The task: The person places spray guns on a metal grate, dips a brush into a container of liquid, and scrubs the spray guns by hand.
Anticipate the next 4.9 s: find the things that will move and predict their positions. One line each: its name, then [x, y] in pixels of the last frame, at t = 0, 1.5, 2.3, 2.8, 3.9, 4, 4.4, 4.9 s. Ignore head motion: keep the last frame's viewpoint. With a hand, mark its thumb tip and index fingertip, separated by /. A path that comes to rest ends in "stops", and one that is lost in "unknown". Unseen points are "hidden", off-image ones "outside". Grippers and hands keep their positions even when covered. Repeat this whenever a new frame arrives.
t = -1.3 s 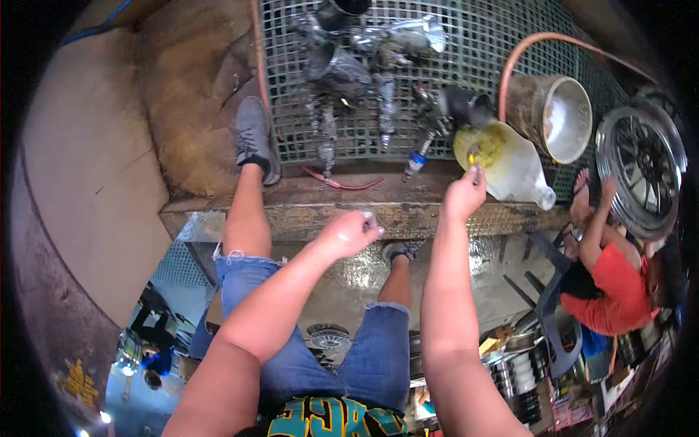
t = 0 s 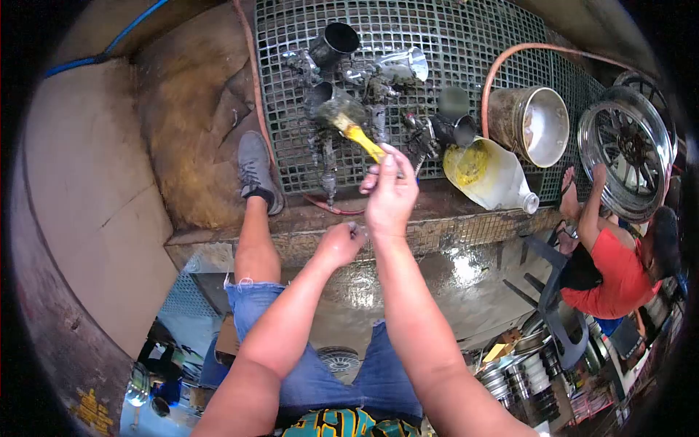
yellow-handled paintbrush: [362, 139] [478, 189] [447, 170] [394, 135] [444, 100] [451, 98] [461, 113] [471, 129]
spray gun with large dark gray cup: [325, 133] [325, 133] [326, 136] [317, 129] [377, 115] [385, 119] [388, 118] [373, 111]
left hand: [365, 235]/[354, 237] [351, 192]/[349, 188] [365, 190]/[364, 196] [350, 202]/[344, 204] [354, 204]/[349, 202] [357, 210]/[351, 207] [361, 208]/[357, 204] [360, 205]/[357, 198]
right hand: [388, 157]/[383, 146] [480, 199]/[482, 191] [477, 197]/[470, 181] [424, 146]/[417, 137] [496, 120]/[481, 113] [500, 108]/[482, 102] [507, 137]/[492, 126] [507, 162]/[502, 146]

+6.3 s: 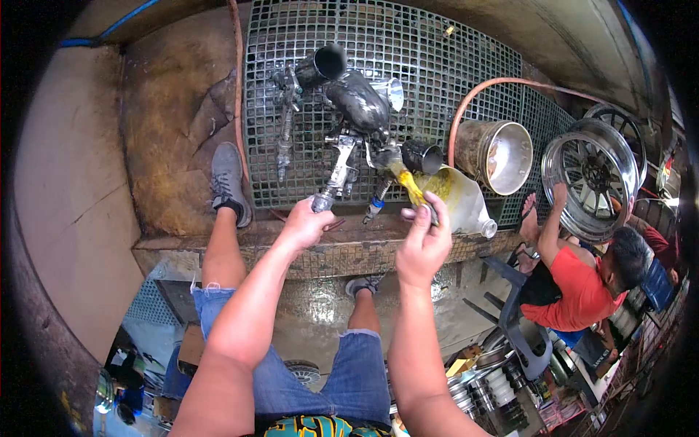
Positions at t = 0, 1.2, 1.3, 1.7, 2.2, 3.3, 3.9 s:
yellow-handled paintbrush: [411, 187] [443, 216] [442, 215] [381, 170] [407, 147] [386, 150] [353, 136]
spray gun with large dark gray cup: [349, 138] [325, 153] [319, 153] [318, 152] [335, 151] stops
left hand: [330, 216]/[324, 217] [310, 216]/[318, 222] [320, 216]/[320, 224] [310, 215]/[295, 211] [325, 231]/[318, 228] [322, 240]/[321, 236] [326, 235]/[325, 234]
right hand: [419, 208]/[423, 195] [453, 244]/[455, 235] [453, 247]/[455, 237] [406, 194]/[404, 181] [447, 182]/[436, 166] [415, 167]/[410, 159] [377, 154]/[376, 143]

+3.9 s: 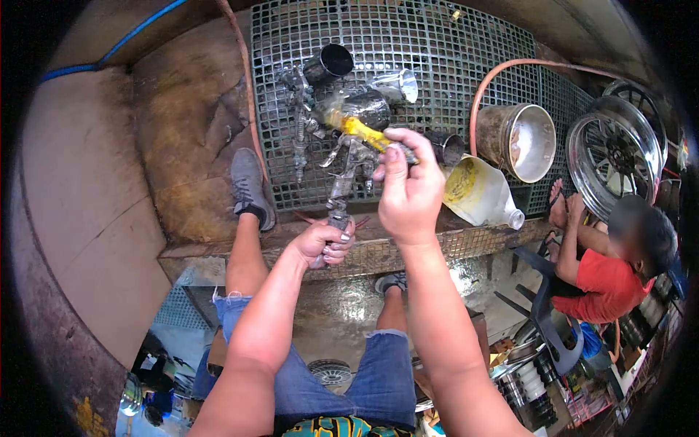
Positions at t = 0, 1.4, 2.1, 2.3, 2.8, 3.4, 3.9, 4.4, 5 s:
yellow-handled paintbrush: [363, 131] [416, 141] [440, 96] [422, 123] [450, 110] [444, 136] [436, 161] [415, 190] [463, 192]
spray gun with large dark gray cup: [355, 147] [352, 128] [377, 149] [377, 151] [392, 169] [378, 152] [374, 146] [372, 141] [367, 140]
left hand: [346, 236]/[346, 235] [330, 209]/[327, 207] [334, 218]/[330, 214] [331, 216]/[326, 210] [335, 223]/[331, 215] [355, 253]/[352, 245] [351, 242]/[352, 239] [351, 240]/[352, 239] [354, 237]/[363, 234]
right hand: [390, 148]/[388, 137] [461, 170]/[461, 153] [474, 95]/[465, 95] [452, 139]/[449, 131] [481, 105]/[475, 108] [476, 152]/[471, 144] [470, 187]/[468, 177] [448, 214]/[447, 202] [464, 212]/[470, 201]

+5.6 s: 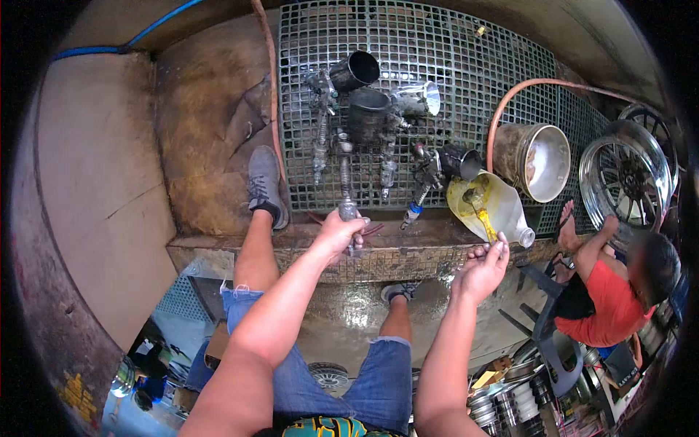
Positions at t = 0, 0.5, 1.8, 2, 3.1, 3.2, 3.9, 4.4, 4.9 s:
yellow-handled paintbrush: [483, 216] [394, 160] [394, 122] [470, 134] [434, 154] [442, 158] [468, 172] [500, 212] [475, 206]
spray gun with large dark gray cup: [354, 137] [347, 137] [370, 158] [366, 152] [376, 152] [381, 155] [379, 156] [379, 151] [386, 151]
left hand: [369, 220]/[363, 219] [357, 213]/[349, 214] [346, 224]/[341, 213] [348, 224]/[344, 213] [352, 229]/[350, 223] [353, 227]/[350, 223] [346, 219]/[342, 212] [345, 217]/[341, 209] [340, 212]/[337, 197]
right hand: [502, 243]/[500, 233] [431, 177]/[424, 167] [423, 129]/[421, 125] [523, 151]/[510, 142] [454, 184]/[450, 167] [458, 174]/[455, 158] [496, 181]/[489, 172] [514, 238]/[513, 228] [474, 208]/[474, 208]

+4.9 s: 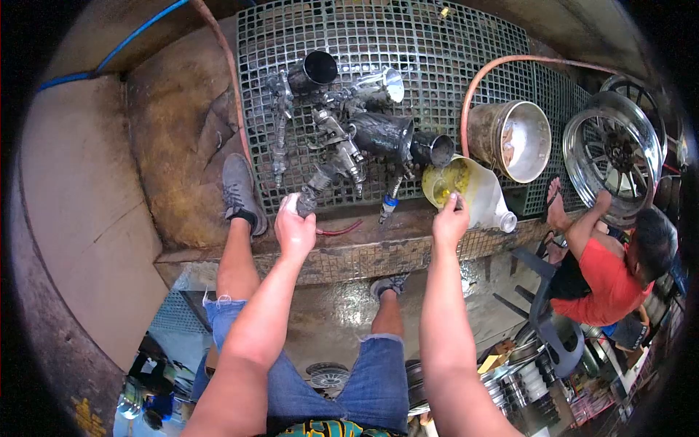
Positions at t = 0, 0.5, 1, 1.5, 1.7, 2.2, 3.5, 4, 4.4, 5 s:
yellow-handled paintbrush: [451, 193] [427, 160] [436, 155] [400, 123] [446, 136] [401, 159] [385, 110] [420, 139] [436, 123] [448, 206]
spray gun with large dark gray cup: [349, 146] [363, 152] [365, 161] [374, 174] [373, 172] [351, 149] [333, 131] [344, 139] [356, 148] [308, 126]
left hand: [309, 213]/[304, 198] [311, 212]/[304, 194] [305, 216]/[299, 199] [309, 219]/[306, 204] [310, 220]/[306, 204] [312, 216]/[302, 200] [320, 220]/[323, 217] [317, 225]/[323, 224] [319, 234]/[325, 234] [315, 224]/[317, 216]
right hand: [450, 195]/[451, 195] [454, 178]/[448, 164] [465, 152]/[453, 153] [421, 101]/[418, 114] [474, 119]/[461, 131] [417, 173]/[414, 165] [409, 125]/[406, 114] [458, 151]/[441, 147] [471, 131]/[454, 127] [477, 233]/[468, 220]

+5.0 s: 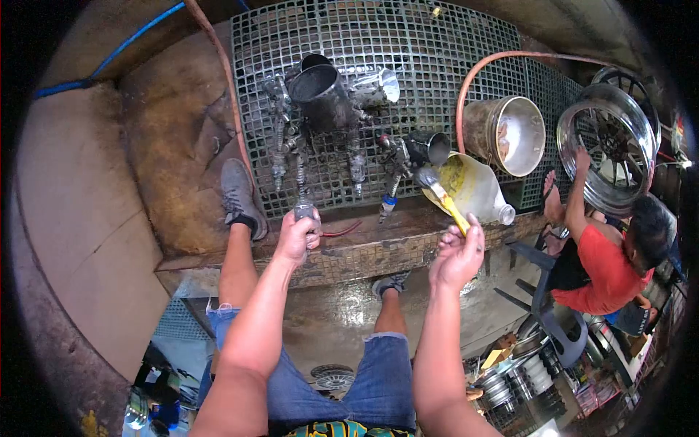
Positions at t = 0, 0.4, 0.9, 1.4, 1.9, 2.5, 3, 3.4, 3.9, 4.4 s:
yellow-handled paintbrush: [448, 202] [455, 204] [446, 196] [450, 199] [379, 176] [272, 111] [251, 93] [245, 94] [263, 111] [290, 157]
spray gun with large dark gray cup: [307, 129] [312, 137] [317, 151] stops
left hand: [318, 225]/[319, 218] [322, 213]/[319, 213] [314, 216]/[295, 205] [244, 277]/[241, 261] [357, 285]/[350, 276] [338, 259]/[335, 255] [324, 245]/[325, 241] [318, 242]/[319, 237] [334, 249]/[333, 246] [339, 255]/[335, 251]
right hand: [477, 228]/[468, 215] [455, 219]/[460, 211] [454, 207]/[453, 200] [459, 216]/[457, 209] [415, 194]/[405, 183] [285, 114]/[288, 108] [253, 81]/[265, 77] [244, 84]/[257, 77] [269, 108]/[276, 103] [308, 172]/[307, 157]

